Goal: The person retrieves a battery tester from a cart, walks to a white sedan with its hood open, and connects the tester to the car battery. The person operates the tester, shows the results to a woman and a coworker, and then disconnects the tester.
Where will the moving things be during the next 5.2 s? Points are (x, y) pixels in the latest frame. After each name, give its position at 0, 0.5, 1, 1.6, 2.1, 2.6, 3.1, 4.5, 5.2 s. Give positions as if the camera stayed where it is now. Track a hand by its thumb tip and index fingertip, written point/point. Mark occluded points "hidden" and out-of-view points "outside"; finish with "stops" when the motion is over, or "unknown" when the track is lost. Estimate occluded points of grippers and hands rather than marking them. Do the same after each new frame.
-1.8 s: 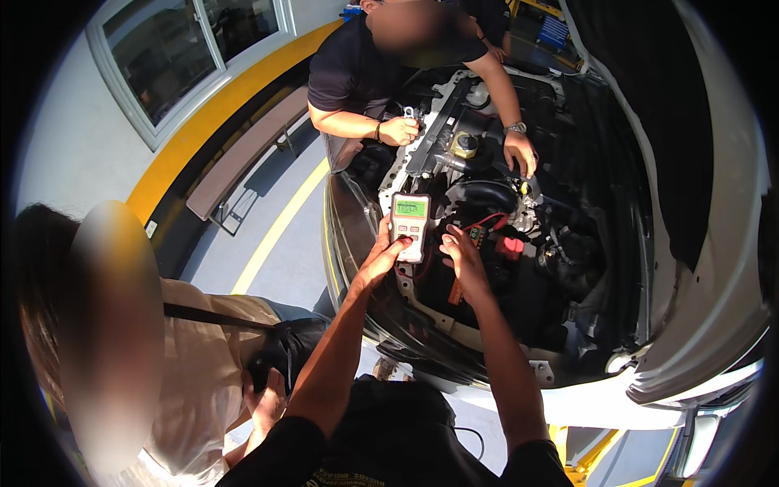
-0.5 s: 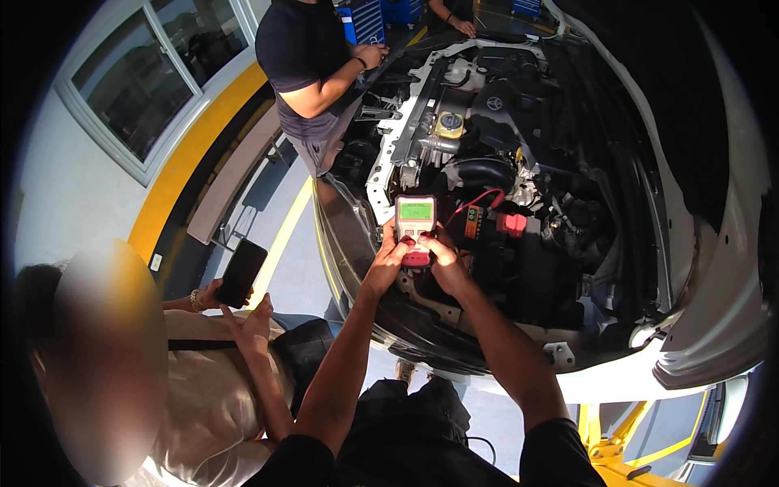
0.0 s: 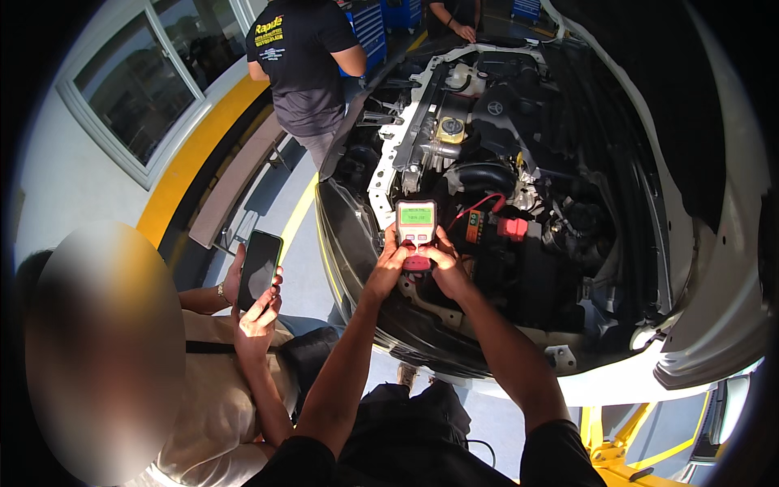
left hand: (407, 248)/(404, 220) (408, 247)/(405, 221) (420, 238)/(410, 219) (427, 247)/(404, 218) (410, 235)/(402, 218) (382, 228)/(397, 218) (382, 227)/(400, 219) (388, 233)/(400, 217) (395, 232)/(398, 212)

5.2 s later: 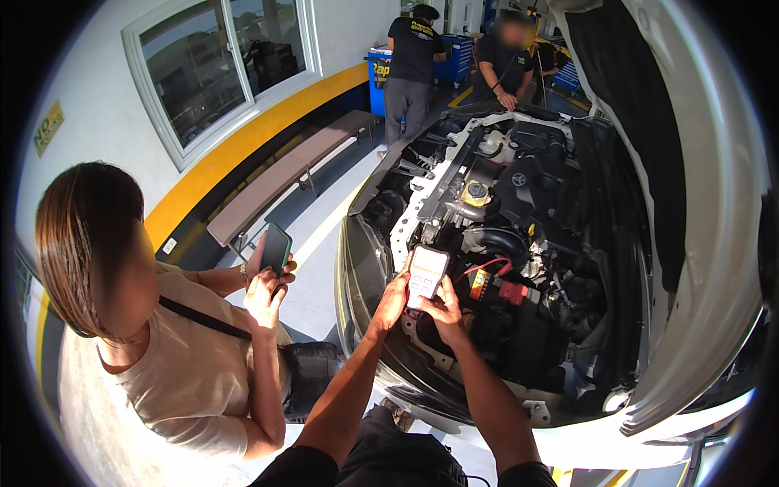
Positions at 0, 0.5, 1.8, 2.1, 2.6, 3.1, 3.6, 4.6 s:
left hand: (407, 275)/(414, 259) (404, 272)/(414, 260) (400, 273)/(417, 275) (401, 273)/(415, 272) (400, 274)/(417, 276) (402, 273)/(419, 275) (432, 294)/(415, 259) (429, 300)/(406, 269)
right hand: (421, 298)/(429, 273) (419, 299)/(429, 270) (417, 298)/(426, 270) (417, 297)/(426, 270) (417, 298)/(427, 270) (420, 297)/(430, 271) (424, 289)/(442, 261) (436, 279)/(432, 265)

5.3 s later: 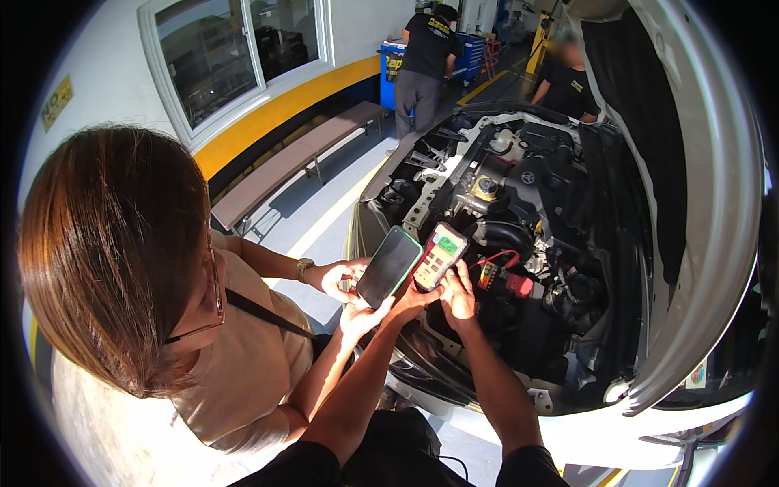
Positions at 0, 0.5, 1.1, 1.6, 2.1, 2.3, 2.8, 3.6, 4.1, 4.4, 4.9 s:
red handheld battery tester: (439, 257) (439, 257) (462, 251) (460, 260) (459, 262) (454, 263) (453, 268) stops
left hand: (444, 289)/(437, 267) (445, 289)/(433, 264) (465, 278)/(440, 251) (464, 289)/(445, 262) (457, 296)/(446, 272) (452, 299)/(440, 275) (456, 298)/(444, 274) stops
right hand: (450, 270)/(449, 254) (449, 272)/(449, 255) (486, 255)/(487, 243) (458, 245)/(452, 217) (471, 237)/(446, 228) (466, 243)/(439, 237) (466, 245)/(440, 241) (464, 251)/(445, 233) stops

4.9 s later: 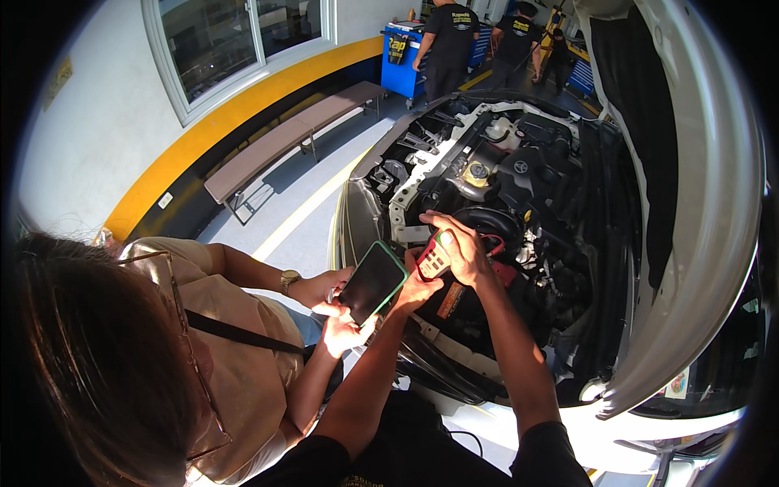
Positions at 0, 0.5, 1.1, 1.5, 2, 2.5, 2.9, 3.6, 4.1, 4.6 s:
red handheld battery tester: (435, 254) (434, 254) (432, 253) (433, 252) (429, 251) (421, 247) stops
left hand: (442, 279)/(426, 251) (441, 279)/(426, 251) (439, 278)/(423, 249) (439, 278)/(422, 250) (432, 278)/(417, 251) (428, 272)/(409, 250) stops

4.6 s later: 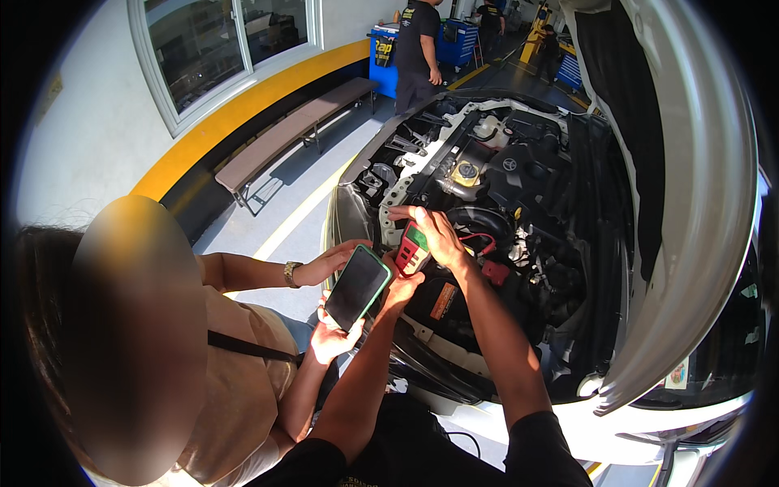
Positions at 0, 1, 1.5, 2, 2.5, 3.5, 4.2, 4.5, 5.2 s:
right hand: (418, 209)/(395, 210) (427, 210)/(401, 213) (441, 219)/(413, 216) stops

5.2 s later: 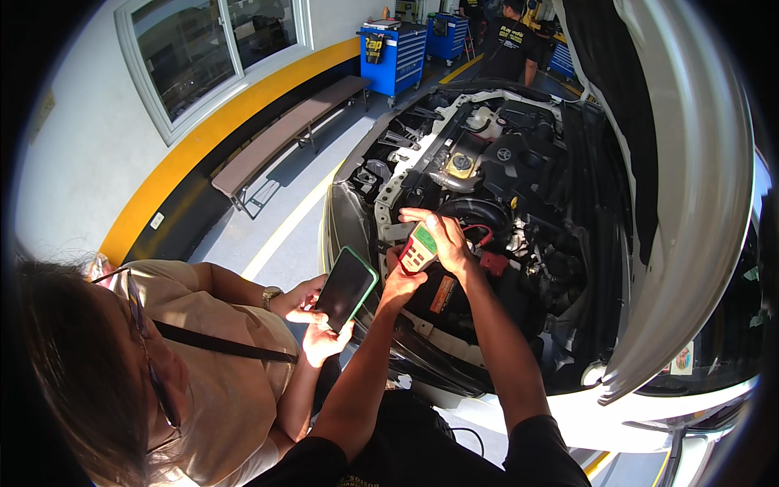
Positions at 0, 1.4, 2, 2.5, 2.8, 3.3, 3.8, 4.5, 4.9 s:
right hand: (429, 216)/(408, 212) (435, 209)/(408, 208) (434, 206)/(408, 207) (440, 216)/(450, 194) (424, 238)/(432, 212) (424, 237)/(437, 212) (425, 238)/(441, 209) stops

